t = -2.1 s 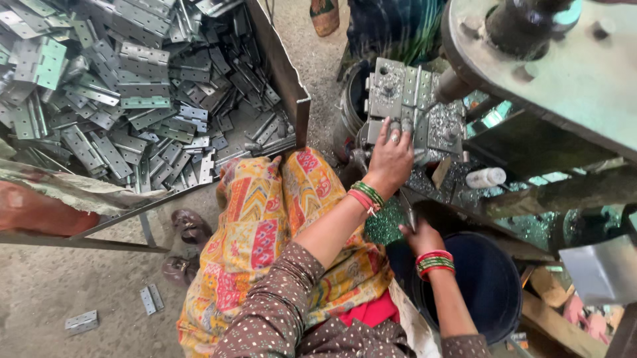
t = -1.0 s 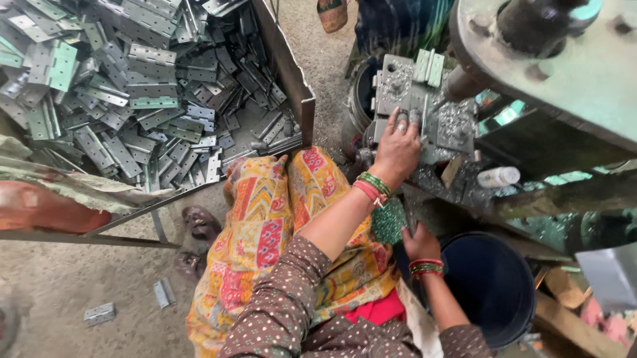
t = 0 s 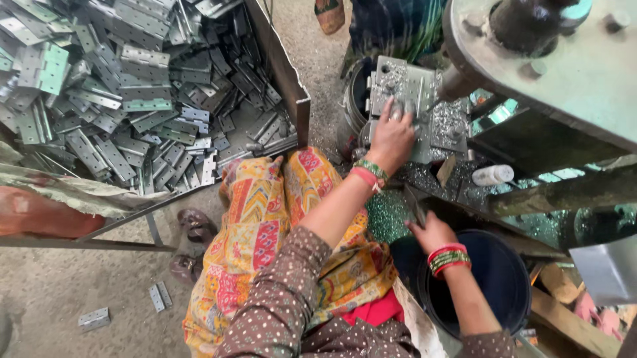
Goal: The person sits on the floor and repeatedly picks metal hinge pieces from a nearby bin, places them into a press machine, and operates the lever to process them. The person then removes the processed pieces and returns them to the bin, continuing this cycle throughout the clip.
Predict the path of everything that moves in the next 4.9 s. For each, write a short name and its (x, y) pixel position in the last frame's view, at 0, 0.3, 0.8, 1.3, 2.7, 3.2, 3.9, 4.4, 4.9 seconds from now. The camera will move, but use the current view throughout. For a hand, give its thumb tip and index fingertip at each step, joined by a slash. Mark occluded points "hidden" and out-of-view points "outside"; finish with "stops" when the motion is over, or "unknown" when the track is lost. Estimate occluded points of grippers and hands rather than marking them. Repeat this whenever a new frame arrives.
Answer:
steel hinge: (420, 92) (423, 91) (412, 139) (425, 121) (417, 126) (417, 120) (421, 112) (420, 99) (417, 89)
left hand: (404, 136)/(402, 127) (411, 126)/(410, 115) (404, 182)/(402, 174) (431, 150)/(434, 140) (415, 151)/(408, 138) (418, 154)/(408, 135) (413, 150)/(409, 139) (412, 138)/(408, 130) (408, 136)/(403, 134)
right hand: (408, 226)/(426, 227) (399, 226)/(411, 230) (406, 224)/(422, 222) (405, 224)/(422, 221) (406, 221)/(424, 221) (396, 227)/(408, 227) (398, 230)/(409, 229) (401, 227)/(414, 227) (404, 228)/(424, 226)

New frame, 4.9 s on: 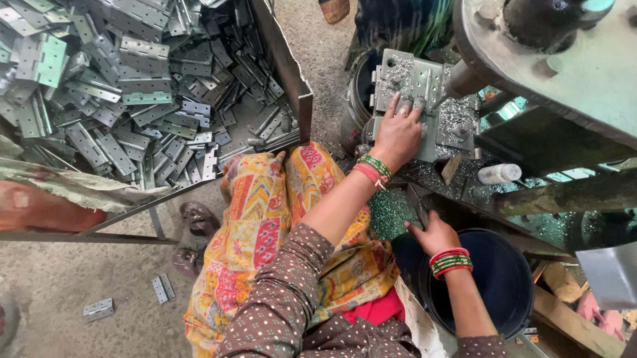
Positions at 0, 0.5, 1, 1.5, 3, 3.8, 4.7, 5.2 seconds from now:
metal press lever: (415, 200) (402, 207) (413, 192) (420, 191) (413, 200) (413, 199) (415, 205) (411, 207)
steel hinge: hidden hidden hidden hidden hidden hidden (429, 143) (428, 127)
left hand: (416, 136)/(411, 133) (404, 145)/(402, 136) (202, 107)/(175, 90) (157, 103)/(153, 92) (230, 141)/(231, 138) (241, 148)/(235, 139) (418, 179)/(417, 153) (416, 158)/(417, 141)
right hand: (408, 229)/(429, 227) (397, 229)/(412, 228) (412, 223)/(425, 226) (415, 220)/(426, 227) (411, 225)/(426, 229) (411, 226)/(426, 234) (411, 227)/(427, 231) (406, 230)/(419, 229)

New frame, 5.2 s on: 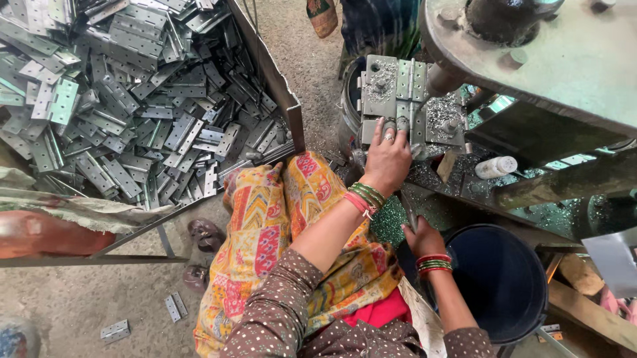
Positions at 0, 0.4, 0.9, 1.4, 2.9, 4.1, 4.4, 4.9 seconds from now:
steel hinge: (411, 81) (405, 84) (405, 84) (403, 67) hidden hidden hidden hidden
steel hinge: (410, 121) (404, 122) (405, 124) (403, 106) (406, 96) (416, 145) (408, 125) (395, 115)
left hand: (401, 152)/(401, 136) (403, 151)/(397, 142) (401, 150)/(398, 135) (402, 138)/(397, 136) (403, 130)/(398, 126) (414, 171)/(411, 163) (425, 138)/(425, 136) (396, 131)/(385, 111)
right hand: (403, 225)/(416, 223) (404, 222)/(422, 223) (396, 226)/(407, 222) (399, 224)/(411, 225) (399, 222)/(411, 221) (434, 204)/(446, 198) (432, 207)/(443, 200) (432, 207)/(440, 201)

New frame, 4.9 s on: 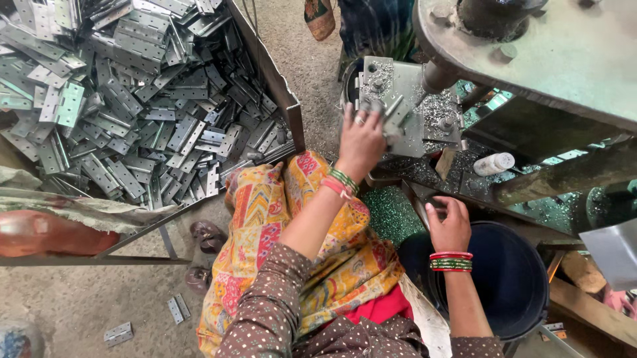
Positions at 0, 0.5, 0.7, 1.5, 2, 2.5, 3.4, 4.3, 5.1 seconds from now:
metal press lever: (415, 200) (405, 203) (404, 203) (405, 204) (403, 204) (405, 204) (405, 209) (408, 190) (409, 194)
steel hinge: (391, 114) (404, 125) (404, 122) (405, 119) (405, 108) (406, 99) (403, 88) stops
steel hinge: hidden hidden hidden hidden hidden hidden hidden (209, 133) (288, 98)
left hand: (393, 130)/(382, 111) (401, 148)/(398, 138) (402, 151)/(398, 144) (401, 146)/(398, 135) (400, 146)/(395, 140) (406, 134)/(397, 127) (395, 142)/(393, 145) (220, 143)/(214, 137) (287, 117)/(284, 115)
right hand: (429, 205)/(437, 199) (411, 215)/(422, 214) (398, 220)/(414, 219) (398, 226)/(417, 212) (397, 229)/(410, 223) (404, 224)/(419, 217) (400, 225)/(414, 223) (406, 215)/(417, 217) (406, 216)/(423, 212)

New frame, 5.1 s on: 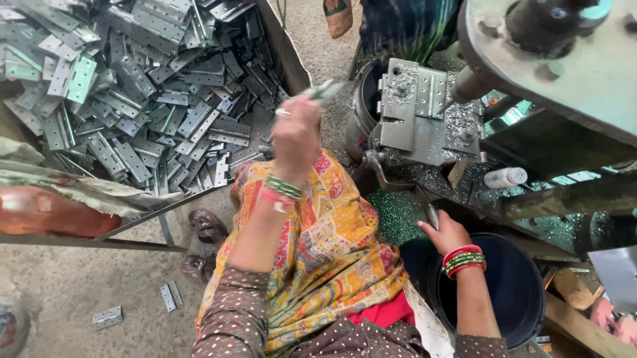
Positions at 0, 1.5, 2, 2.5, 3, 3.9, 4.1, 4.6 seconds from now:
metal press lever: (424, 201) (419, 214) (415, 210) (414, 212) (422, 207) stops
steel hinge: (320, 92) (433, 131) (434, 117) (434, 108) (433, 98) (437, 160) (453, 152) (417, 124)
left hand: (317, 112)/(315, 109) (427, 154)/(423, 141) (425, 150)/(421, 143) (426, 140)/(421, 134) (423, 137)/(421, 132) (426, 179)/(426, 172) (450, 165)/(447, 162) (406, 150)/(400, 128)
right hand: (420, 223)/(436, 220) (412, 232)/(427, 229) (409, 232)/(422, 233) (411, 232)/(424, 232) (417, 232)/(437, 231) (421, 223)/(437, 215) stops

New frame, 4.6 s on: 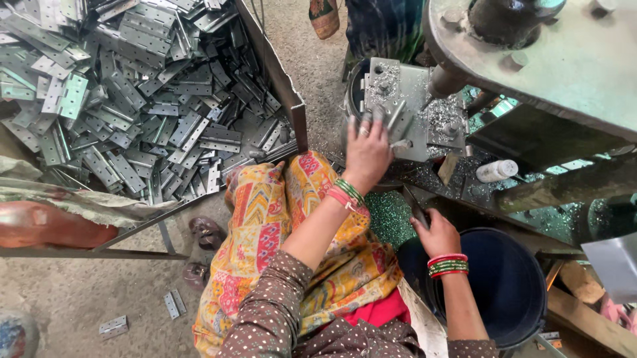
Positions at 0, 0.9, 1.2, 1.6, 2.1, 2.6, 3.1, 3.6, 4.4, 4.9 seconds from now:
steel hinge: (396, 120) (414, 124) (415, 121) (413, 123) (416, 107) (414, 100) (417, 94) stops
steel hinge: hidden hidden hidden hidden hidden hidden hidden hidden (189, 143) (315, 98)
left hand: (390, 146)/(382, 125) (407, 154)/(403, 138) (409, 151)/(405, 130) (406, 148)/(403, 135) (408, 145)/(405, 137) (406, 136)/(404, 125) (408, 131)/(405, 126) (385, 143)/(384, 128) (194, 143)/(194, 141) (300, 123)/(302, 108)
right hand: (413, 219)/(428, 212) (406, 224)/(421, 222) (406, 225)/(419, 222) (405, 225)/(421, 222) (404, 224)/(416, 222) (405, 225)/(419, 224) (411, 226)/(430, 226) (405, 235)/(420, 220) (414, 227)/(429, 226) (414, 225)/(432, 221)

